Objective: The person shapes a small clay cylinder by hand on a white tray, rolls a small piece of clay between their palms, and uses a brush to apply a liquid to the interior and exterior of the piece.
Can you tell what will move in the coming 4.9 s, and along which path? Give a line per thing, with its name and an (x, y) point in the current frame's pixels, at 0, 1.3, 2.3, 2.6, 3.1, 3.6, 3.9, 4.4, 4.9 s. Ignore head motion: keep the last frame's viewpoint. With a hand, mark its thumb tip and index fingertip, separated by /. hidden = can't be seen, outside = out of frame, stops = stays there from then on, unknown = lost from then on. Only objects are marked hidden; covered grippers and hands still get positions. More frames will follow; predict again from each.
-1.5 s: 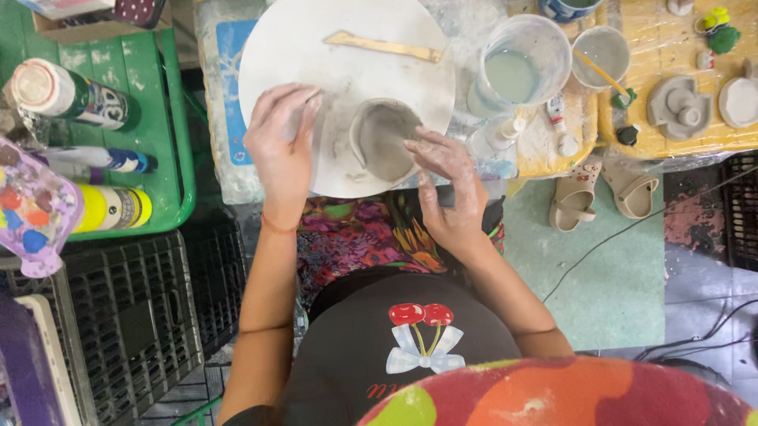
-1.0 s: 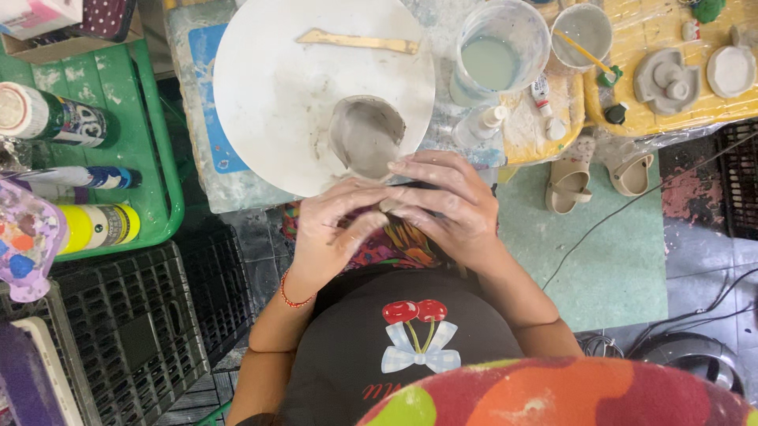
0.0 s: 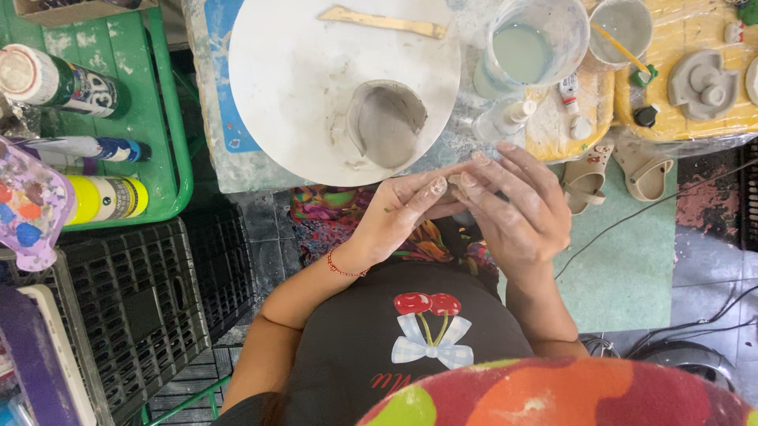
small piece of gray clay: (454, 182) hidden hidden (524, 52) (416, 190) (425, 199) (423, 204) (419, 212) (422, 211)
left hand: (440, 187)/(467, 167) (440, 185)/(454, 123) (418, 181)/(439, 118) (360, 157)/(423, 93) (402, 129)/(471, 111) (409, 145)/(484, 144) (417, 152)/(492, 159) (390, 135)/(483, 134) (409, 137)/(500, 146)
right hand: (458, 184)/(468, 183) (533, 39)/(536, 33) (526, 40)/(535, 27) (542, 67)/(555, 41) (429, 206)/(431, 190) (426, 212)/(521, 150) (423, 214)/(419, 154) (437, 215)/(438, 180) (450, 218)/(441, 177)

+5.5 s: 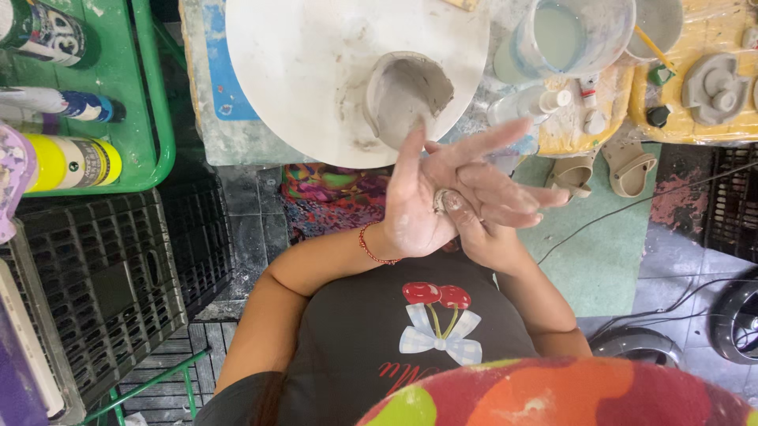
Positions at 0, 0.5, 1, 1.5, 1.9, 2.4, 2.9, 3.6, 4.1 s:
left hand: (415, 120)/(520, 131) (426, 149)/(515, 121) (397, 150)/(507, 97) (402, 176)/(416, 144) (408, 162)/(472, 132) (401, 134)/(523, 106) (426, 125)/(487, 86) (438, 146)/(499, 104) (402, 146)/(492, 112)
right hand: (452, 202)/(453, 169) (473, 203)/(437, 151) (460, 219)/(428, 148) (462, 212)/(419, 152) (439, 214)/(429, 152) (433, 210)/(430, 153) (447, 215)/(444, 147) (468, 187)/(421, 148) (437, 201)/(442, 161)

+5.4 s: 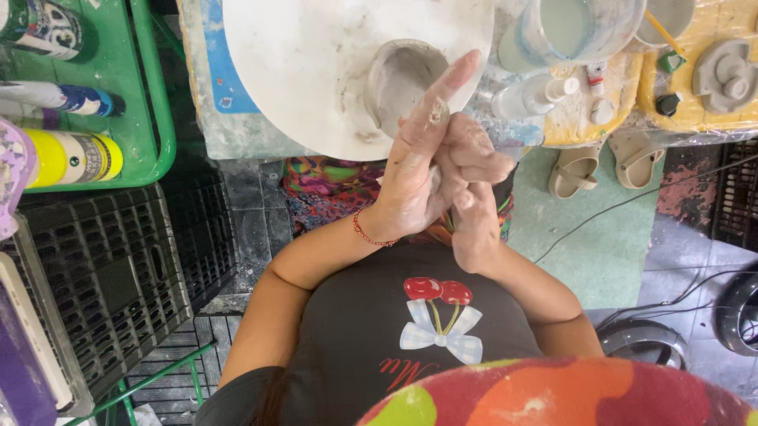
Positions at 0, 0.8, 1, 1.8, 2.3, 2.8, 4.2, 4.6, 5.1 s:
small piece of gray clay: (435, 180) (433, 192) (430, 192) (434, 195) (433, 197) (427, 193) hidden hidden hidden
left hand: (434, 112)/(465, 70) (399, 138)/(476, 97) (377, 154)/(481, 125) (397, 137)/(484, 111) (354, 143)/(484, 89) (391, 150)/(464, 92) (367, 77)/outside (376, 121)/outside (286, 132)/outside
right hand: (444, 200)/(442, 151) (440, 199)/(436, 160) (438, 198)/(432, 168) (445, 209)/(438, 160) (439, 201)/(451, 154) (436, 197)/(429, 162) (367, 194)/(403, 55) (377, 154)/(421, 30) (371, 169)/outside

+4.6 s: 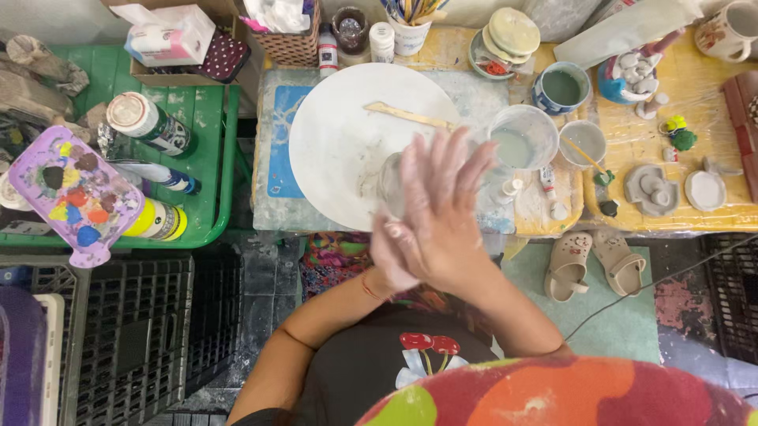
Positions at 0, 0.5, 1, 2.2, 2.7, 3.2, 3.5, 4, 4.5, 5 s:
small piece of gray clay: hidden hidden hidden (416, 230) (418, 253) (425, 257) (425, 267) (456, 270) (484, 272) (469, 262)
left hand: (392, 202)/(424, 143) (343, 203)/(380, 128) (347, 224)/(374, 135) (402, 179)/(431, 146) (366, 206)/(420, 156) (363, 218)/(430, 162) (376, 216)/(432, 165) (456, 263)/(450, 202) (476, 272)/(470, 267) (459, 258)/(456, 263)
right hand: (391, 229)/(417, 159) (388, 231)/(436, 146) (416, 241)/(500, 145) (422, 198)/(456, 142) (424, 254)/(420, 225) (436, 264)/(428, 238) (432, 271)/(428, 235) (445, 275)/(447, 243) (485, 273)/(477, 270) (477, 263)/(472, 264)

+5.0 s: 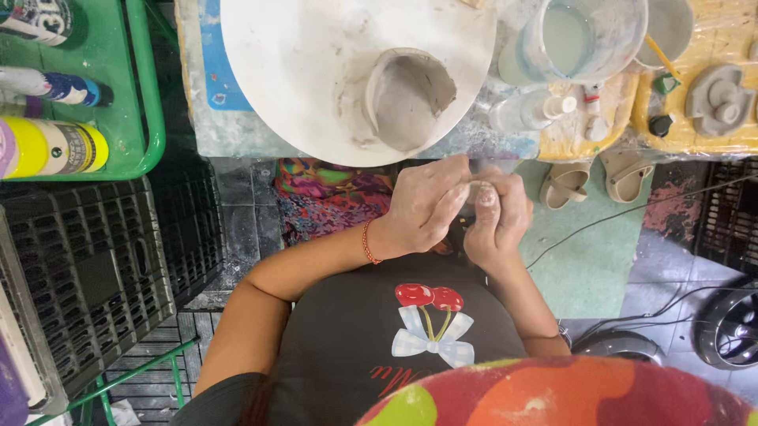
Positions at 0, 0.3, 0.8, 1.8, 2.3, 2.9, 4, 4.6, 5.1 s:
small piece of gray clay: (480, 187) (480, 191) (468, 195) (468, 188) (469, 178) (563, 36) (578, 31) (514, 12) outside
left hand: (469, 187)/(463, 190) (475, 196)/(468, 192) (461, 197)/(454, 196) (460, 191)/(469, 183) (459, 187)/(465, 166) (427, 240)/(448, 228) (393, 0)/outside (510, 38)/(513, 3) outside
right hand: (488, 187)/(481, 186) (499, 196)/(483, 185) (465, 196)/(468, 196) (470, 197)/(481, 186) (480, 188)/(488, 182) (564, 37)/(573, 43) (600, 37)/(609, 28) (535, 22)/outside unknown

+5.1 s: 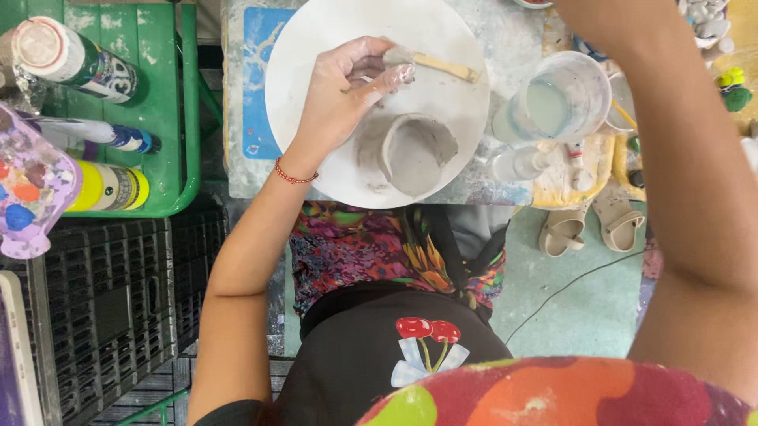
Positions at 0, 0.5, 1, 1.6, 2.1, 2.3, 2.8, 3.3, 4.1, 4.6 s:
small piece of gray clay: (398, 57) (445, 1) (454, 5) (449, 3) (453, 10) (455, 2) (468, 8) (512, 45) (444, 85) (400, 118)
yellow-handled paintbrush: (623, 114) (623, 114) (623, 114) (623, 114) (623, 114) (623, 114) (623, 114) (623, 114) (677, 144) (631, 131)
left hand: (408, 73)/(404, 57) (458, 19)/outside (457, 13)/outside (450, 13)/outside (453, 6)/outside (452, 8)/outside (459, 8)/outside (513, 38)/(523, 21) (439, 70)/(448, 59) (399, 109)/(406, 94)

